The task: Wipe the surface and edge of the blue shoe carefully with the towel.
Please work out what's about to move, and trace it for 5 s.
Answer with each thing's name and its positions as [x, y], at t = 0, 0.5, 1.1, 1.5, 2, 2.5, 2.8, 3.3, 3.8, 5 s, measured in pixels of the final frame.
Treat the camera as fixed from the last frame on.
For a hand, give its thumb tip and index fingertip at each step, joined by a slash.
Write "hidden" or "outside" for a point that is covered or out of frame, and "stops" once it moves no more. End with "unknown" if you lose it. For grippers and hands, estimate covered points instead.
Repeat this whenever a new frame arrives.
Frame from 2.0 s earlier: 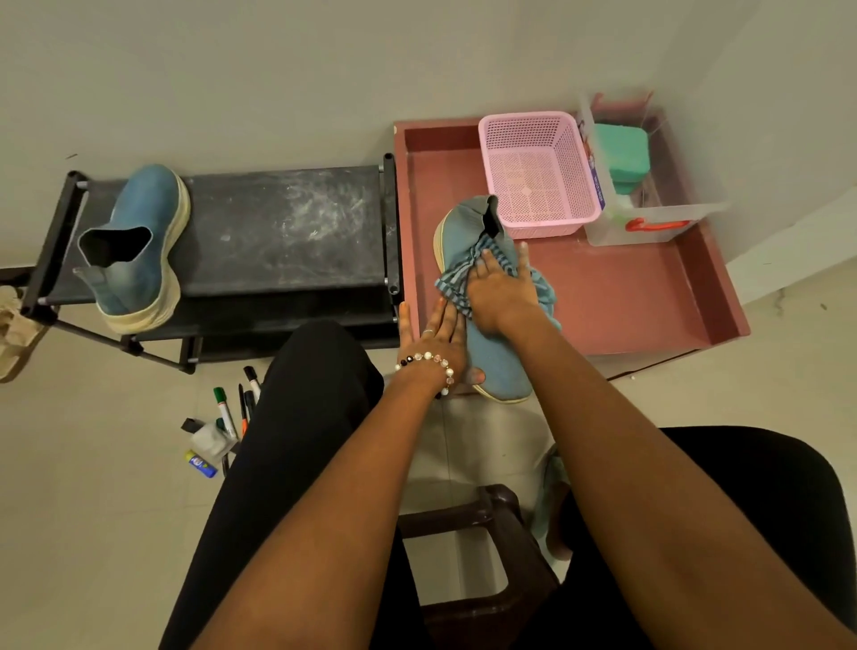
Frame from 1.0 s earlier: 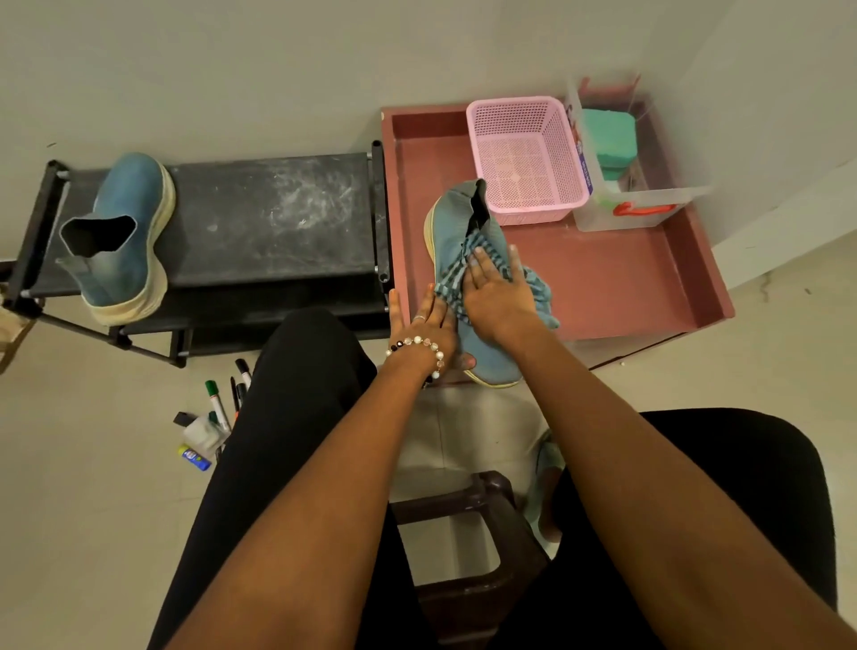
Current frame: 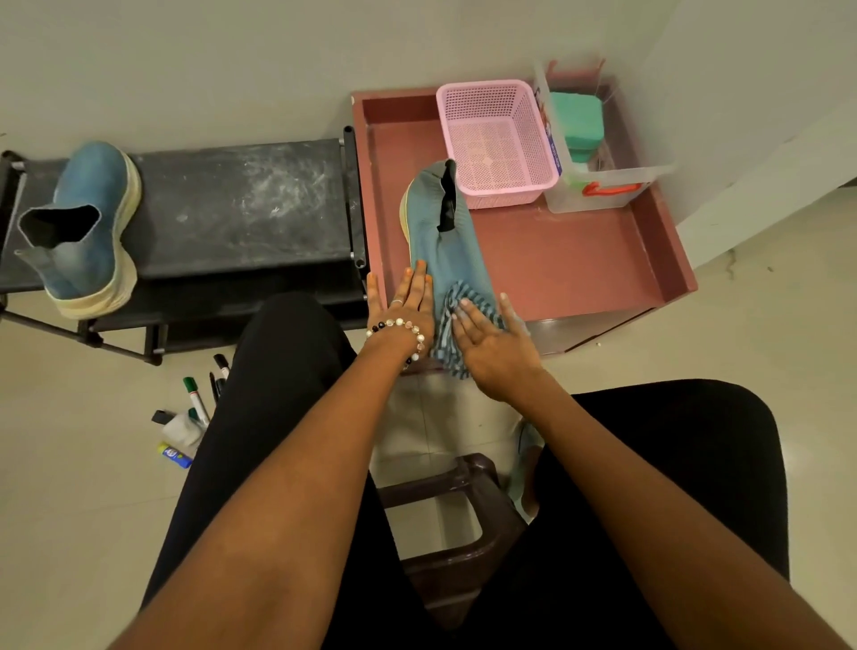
blue checked towel: [463, 327] [465, 361] [466, 261] [464, 345] [584, 298] [483, 306] [484, 289] [472, 293] [466, 256] [466, 239]
left hand: [421, 322]/[425, 271] [445, 335]/[425, 271] [449, 335]/[431, 277] [418, 324]/[425, 271] [466, 314]/[463, 262] [452, 322]/[440, 276] [458, 328]/[437, 275] [458, 333]/[433, 274] stops
right hand: [465, 353]/[456, 315] [490, 379]/[461, 342] [447, 288]/[437, 257] [494, 368]/[459, 348] [600, 308]/[586, 284] [484, 336]/[470, 302] [461, 319]/[467, 276] [478, 320]/[470, 282] [455, 279]/[457, 238] [452, 271]/[449, 230]

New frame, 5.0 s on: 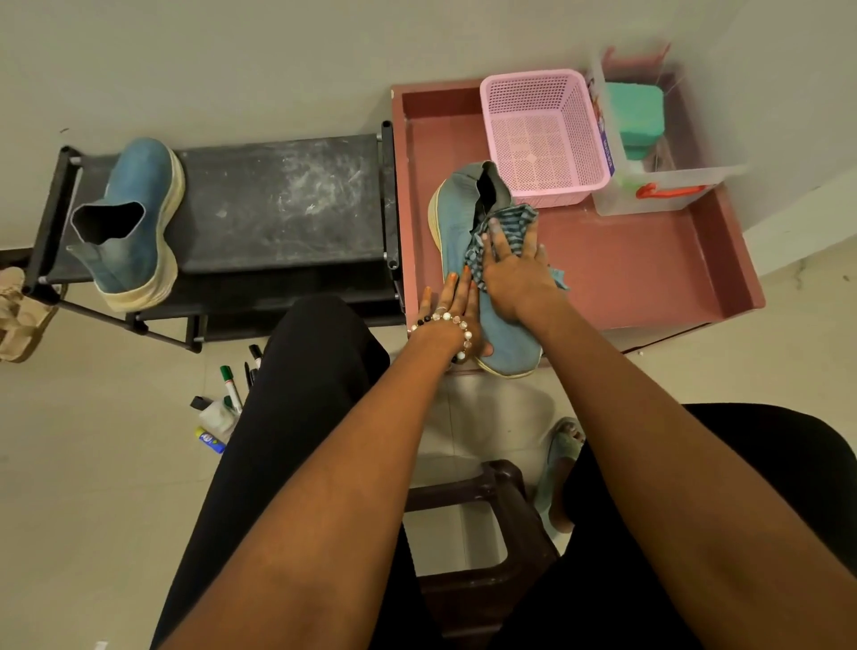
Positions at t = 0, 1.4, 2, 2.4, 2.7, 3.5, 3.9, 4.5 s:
blue checked towel: [505, 244] [519, 334] [508, 304] [514, 366] [519, 316] [512, 302] [518, 328] [498, 240]
left hand: [490, 348]/[471, 281] [463, 328]/[472, 279] [488, 346]/[472, 282] [492, 345]/[471, 281] [484, 340]/[474, 282] [491, 345]/[470, 281] [465, 328]/[475, 283] [494, 344]/[473, 280]
right hand: [488, 277]/[487, 233] [521, 372]/[498, 331] [524, 334]/[498, 299] [541, 399]/[507, 354] [498, 344]/[507, 298] [492, 331]/[513, 277] [508, 370]/[514, 317] [501, 267]/[495, 218]

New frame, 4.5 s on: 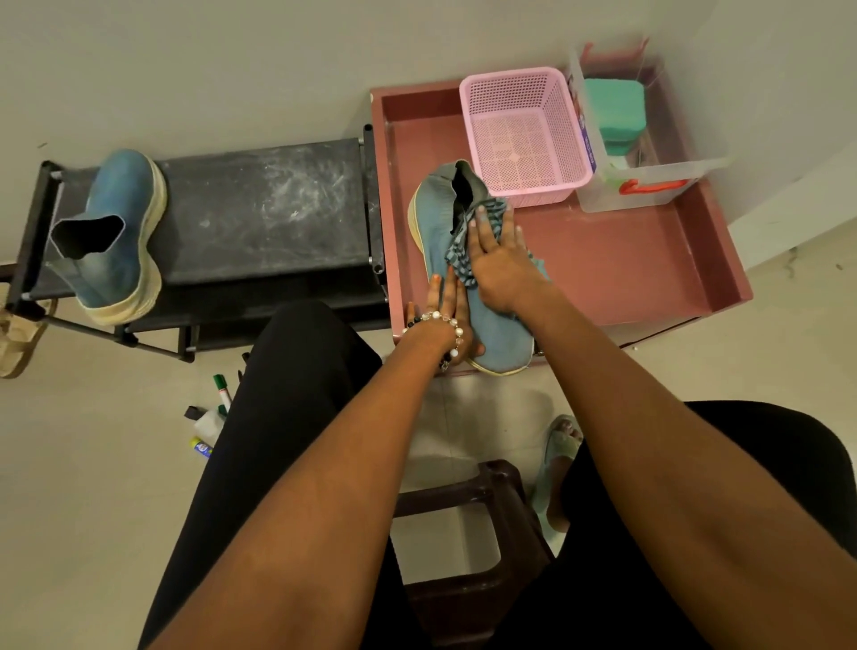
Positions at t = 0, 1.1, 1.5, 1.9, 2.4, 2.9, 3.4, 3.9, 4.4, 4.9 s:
blue slip-on shoe: [470, 268] [465, 266] [472, 269] [473, 277] [467, 289] [494, 319] [525, 272] [525, 268] stops
blue checked towel: [481, 241] [497, 274] [533, 363] [593, 321] [593, 337] [601, 356] [595, 291] [535, 291] [491, 315] [515, 304]
left hand: [480, 346]/[458, 282] [477, 348]/[458, 287] [468, 345]/[455, 284] [487, 331]/[474, 323] [470, 382]/[469, 355] [442, 391]/[480, 357] [431, 297]/[436, 261] [432, 326]/[444, 286] [441, 328]/[438, 292] [442, 326]/[442, 284]
right hand: [484, 268]/[477, 218] [483, 309]/[471, 271] [553, 355]/[528, 362] [612, 320]/[610, 301] [623, 330]/[625, 317] [628, 339]/[622, 328] [607, 314]/[600, 289] [548, 338]/[523, 290] [485, 351]/[465, 299] [485, 340]/[490, 288]

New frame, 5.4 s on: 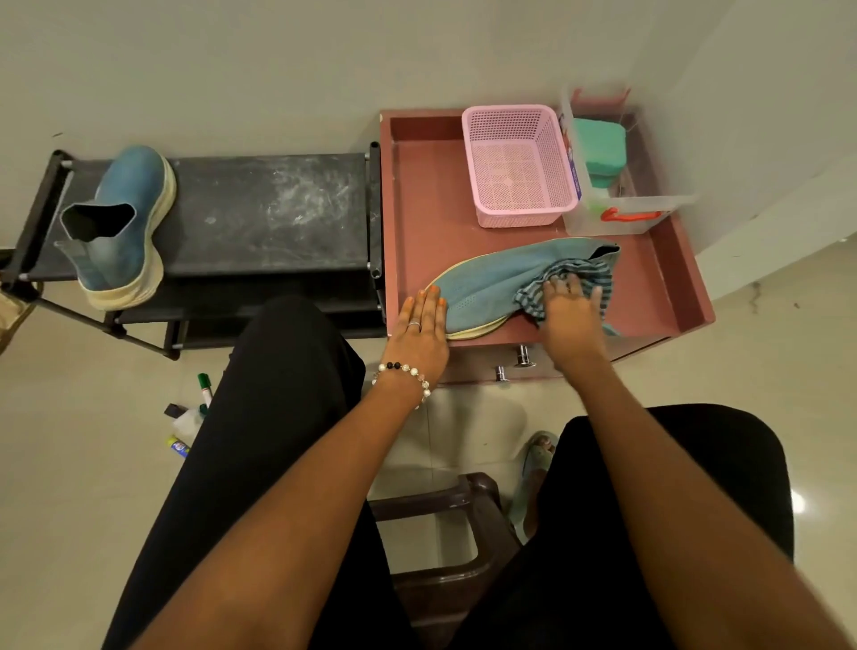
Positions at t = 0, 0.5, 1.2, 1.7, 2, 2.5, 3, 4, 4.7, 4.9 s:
blue checked towel: [569, 288] [518, 313] [516, 312] [483, 330] [570, 340] [607, 343] [642, 321] [533, 302] [576, 292] [532, 301]
left hand: [435, 330]/[440, 290] [432, 329]/[440, 289] [430, 326]/[440, 288] [434, 327]/[437, 288] [456, 325]/[463, 299] [492, 333]/[506, 279] [483, 306]/[506, 281] [475, 321]/[491, 286] [463, 318]/[491, 283] [470, 321]/[489, 287]
right hand: [556, 315]/[553, 277] [540, 338]/[495, 299] [539, 336]/[496, 295] [482, 352]/[458, 315] [576, 331]/[566, 313] [628, 332]/[626, 317] [669, 311]/[665, 290] [508, 333]/[501, 285] [584, 338]/[569, 296] [507, 329]/[508, 292]

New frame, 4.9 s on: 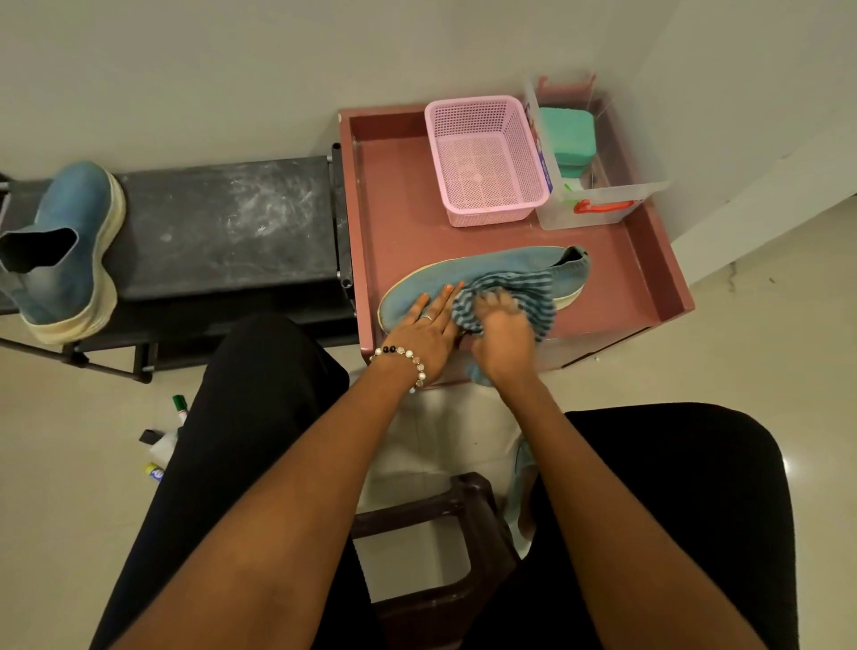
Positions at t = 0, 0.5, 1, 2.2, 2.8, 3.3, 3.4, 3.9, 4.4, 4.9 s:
blue checked towel: [509, 303] [536, 294] [548, 293] [543, 281] [576, 291] [566, 286] [566, 282] [564, 284] [571, 299] [541, 363]
left hand: [446, 328]/[464, 291] [439, 326]/[464, 287] [439, 325]/[464, 286] [478, 334]/[495, 287] [473, 333]/[499, 277] [467, 333]/[499, 278] [471, 333]/[497, 279] [469, 334]/[495, 279] [519, 276]/[523, 307] [520, 319]/[531, 290]
right hand: [485, 333]/[484, 294] [510, 320]/[507, 295] [525, 323]/[519, 297] [541, 313]/[520, 281] [528, 317]/[550, 280] [584, 320]/[557, 287] [556, 317]/[536, 286] [545, 313]/[528, 288] [609, 294]/[596, 273] [527, 361]/[555, 302]

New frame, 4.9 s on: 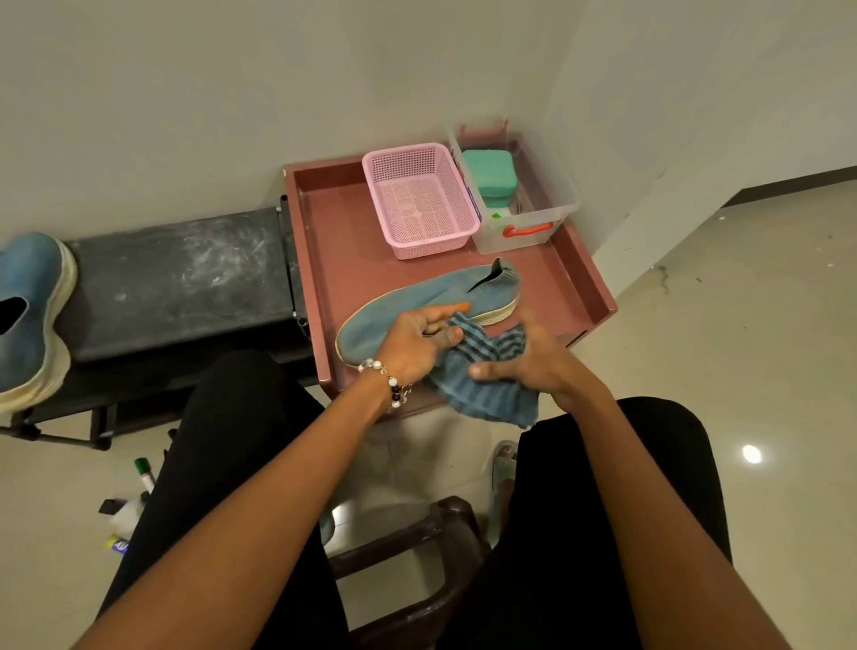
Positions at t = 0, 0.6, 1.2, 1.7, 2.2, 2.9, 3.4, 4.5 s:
blue checked towel: [483, 371] [510, 289] [494, 295] [515, 315] [507, 305] [523, 308] [493, 304] [514, 301]
left hand: [459, 334]/[467, 307] [436, 343]/[446, 299] [421, 344]/[445, 298] [417, 344]/[445, 296] [423, 354]/[443, 298] [419, 353]/[444, 298] [420, 353]/[444, 298] [425, 358]/[444, 299]
right hand: [468, 370]/[490, 316] [516, 308]/[521, 274] [493, 321]/[495, 314] [514, 317]/[522, 314] [476, 306]/[483, 303] [504, 306]/[506, 302] [481, 314]/[479, 310] [485, 302]/[498, 294]

